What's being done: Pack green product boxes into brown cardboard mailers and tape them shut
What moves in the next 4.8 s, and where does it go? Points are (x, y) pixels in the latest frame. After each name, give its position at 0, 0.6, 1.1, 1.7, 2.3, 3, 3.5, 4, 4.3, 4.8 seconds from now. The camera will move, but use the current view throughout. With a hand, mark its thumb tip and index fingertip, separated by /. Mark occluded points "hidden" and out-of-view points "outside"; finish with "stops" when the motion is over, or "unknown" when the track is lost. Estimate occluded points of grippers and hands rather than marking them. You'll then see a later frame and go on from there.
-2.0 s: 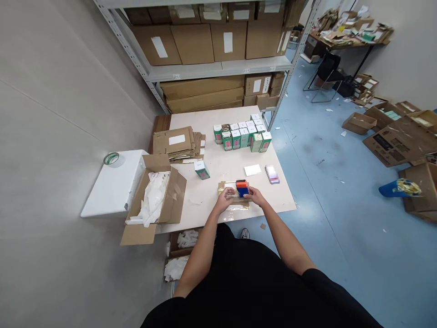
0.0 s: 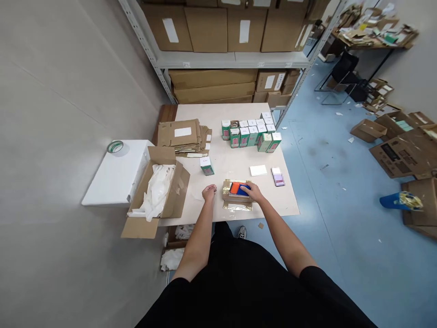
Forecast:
orange and blue tape dispenser: (239, 189) (238, 189) (238, 189) (241, 188) (265, 190) (268, 191) (270, 193) (274, 199) stops
right hand: (241, 187)/(242, 187) (239, 187)/(241, 187) (238, 187)/(241, 188) (239, 187)/(246, 189) (264, 188)/(273, 192) (267, 190)/(274, 190) (269, 193)/(272, 195) (247, 189)/(254, 190) (248, 190)/(254, 190) (252, 190)/(255, 191)

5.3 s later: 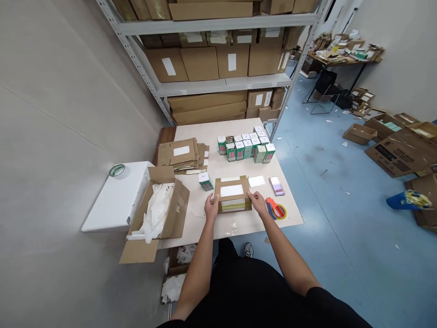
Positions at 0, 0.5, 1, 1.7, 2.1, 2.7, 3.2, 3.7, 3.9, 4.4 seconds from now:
small brown cardboard mailer: (233, 193) (233, 203) (238, 199) (241, 202) (239, 203) (236, 213) (205, 228) (180, 246) stops
left hand: (217, 198)/(212, 193) (227, 212)/(216, 202) unknown
right hand: (248, 194)/(250, 197) (246, 206)/(251, 199) (257, 197)/(253, 198) (247, 208)/(248, 199) (249, 215)/(247, 204) (245, 203)/(242, 193) (212, 206)/(208, 197) (153, 228)/(154, 208) (152, 234)/(153, 214) (152, 221)/(148, 219)

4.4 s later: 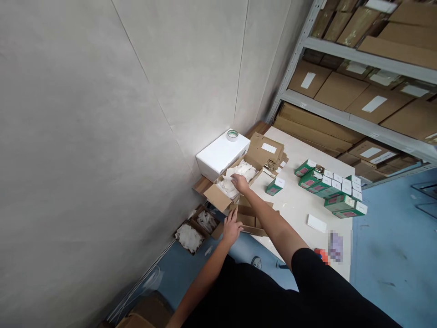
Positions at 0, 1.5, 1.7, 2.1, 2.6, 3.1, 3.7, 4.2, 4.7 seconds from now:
small brown cardboard mailer: (250, 219) (309, 216) (310, 215) (304, 211) (304, 211) (304, 211) (303, 215) (305, 221) (275, 220)
green product box: (275, 187) (275, 187) (275, 187) (275, 183) (268, 179) (293, 196) (297, 215) (295, 221) (266, 220)
white paper padding wad: (235, 179) (287, 214) (293, 220) (293, 220) (293, 220) (293, 220) hidden hidden hidden
left hand: (241, 228)/(242, 229) (286, 220)/(289, 217) (285, 213)/(287, 214) (274, 180)/(272, 173) (270, 178)/(267, 171) (285, 185)/(285, 179) (285, 222)/(287, 210) (286, 227)/(284, 225) (265, 233)/(263, 233)
right hand: (233, 181)/(230, 177) (308, 212)/(310, 202) (303, 202)/(303, 195) (286, 181)/(285, 179) (275, 178)/(274, 178) (307, 202)/(313, 202) (326, 227)/(335, 225) (318, 231)/(319, 222) (287, 216)/(285, 205)

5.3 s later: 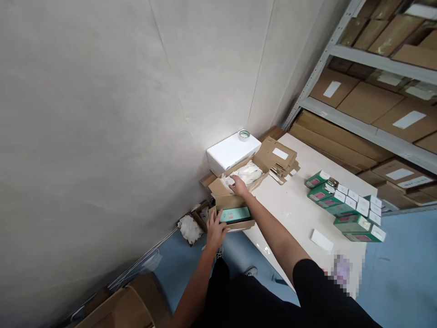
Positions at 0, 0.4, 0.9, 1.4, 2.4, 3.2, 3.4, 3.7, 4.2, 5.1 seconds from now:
orange and blue tape dispenser: (320, 284) (320, 284) (320, 284) (320, 284) (320, 284) (320, 284) (320, 284) (320, 284) (320, 284) (320, 251)
small brown cardboard mailer: (234, 214) (233, 216) (250, 218) (288, 228) (293, 228) (295, 226) (294, 228) (293, 229) (287, 224) (288, 229)
green product box: (234, 215) (234, 216) (251, 219) (275, 226) (290, 227) (290, 227) (290, 227) hidden hidden hidden
white paper padding strip: (229, 182) (226, 180) (253, 181) (280, 227) (294, 230) (294, 230) hidden hidden hidden hidden
left hand: (228, 227)/(226, 229) (228, 228)/(227, 230) (244, 231)/(243, 232) (278, 239)/(276, 238) (280, 218)/(278, 208) (286, 221)/(289, 209) (286, 222)/(300, 210) (286, 221)/(295, 219) (280, 228)/(287, 220) (288, 241)/(289, 226)
right hand: (230, 185)/(228, 177) (223, 181)/(223, 181) (253, 182)/(252, 180) (288, 239)/(289, 227) (307, 255)/(313, 254) (305, 246)/(304, 251) (301, 246)/(306, 253) (305, 243)/(313, 251) (325, 261)/(332, 259) (316, 256)/(317, 251)

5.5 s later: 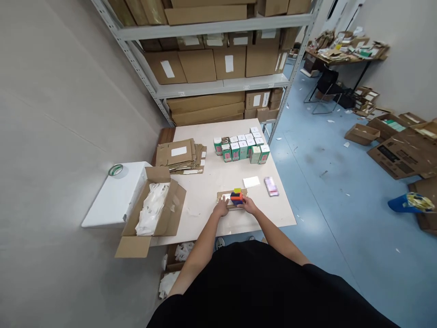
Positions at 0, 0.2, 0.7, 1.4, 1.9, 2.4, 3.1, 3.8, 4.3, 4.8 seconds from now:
orange and blue tape dispenser: (237, 197) (237, 195) (238, 196) (241, 196) (234, 195) (235, 196) (235, 196) (233, 197) (253, 193) (266, 195)
left hand: (229, 210)/(228, 199) (225, 198)/(227, 193) (237, 195)/(237, 193) (214, 186)/(215, 188) (208, 199)/(209, 200) (213, 201)/(214, 202) (218, 203)/(213, 200) (224, 205)/(221, 194) stops
right hand: (236, 205)/(235, 198) (237, 205)/(235, 198) (238, 206)/(235, 200) (241, 196)/(243, 194) (233, 191)/(240, 195) (233, 191)/(240, 195) (233, 192)/(240, 195) (233, 195)/(239, 193) (253, 193)/(259, 191) (265, 193)/(270, 192)

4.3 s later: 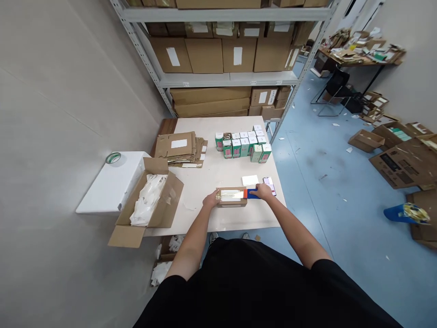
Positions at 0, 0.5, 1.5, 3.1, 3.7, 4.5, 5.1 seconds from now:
orange and blue tape dispenser: (251, 193) (264, 195) (264, 193) (230, 192) (206, 192) (229, 192) (255, 197)
small brown cardboard mailer: (231, 197) (232, 196) (232, 196) (213, 195) (203, 199) (224, 199) (229, 197)
right hand: (251, 192)/(257, 191) (263, 193)/(269, 193) (265, 191)/(271, 191) (232, 191)/(238, 191) (208, 191)/(214, 188) (229, 190)/(237, 189) (255, 196)/(262, 195)

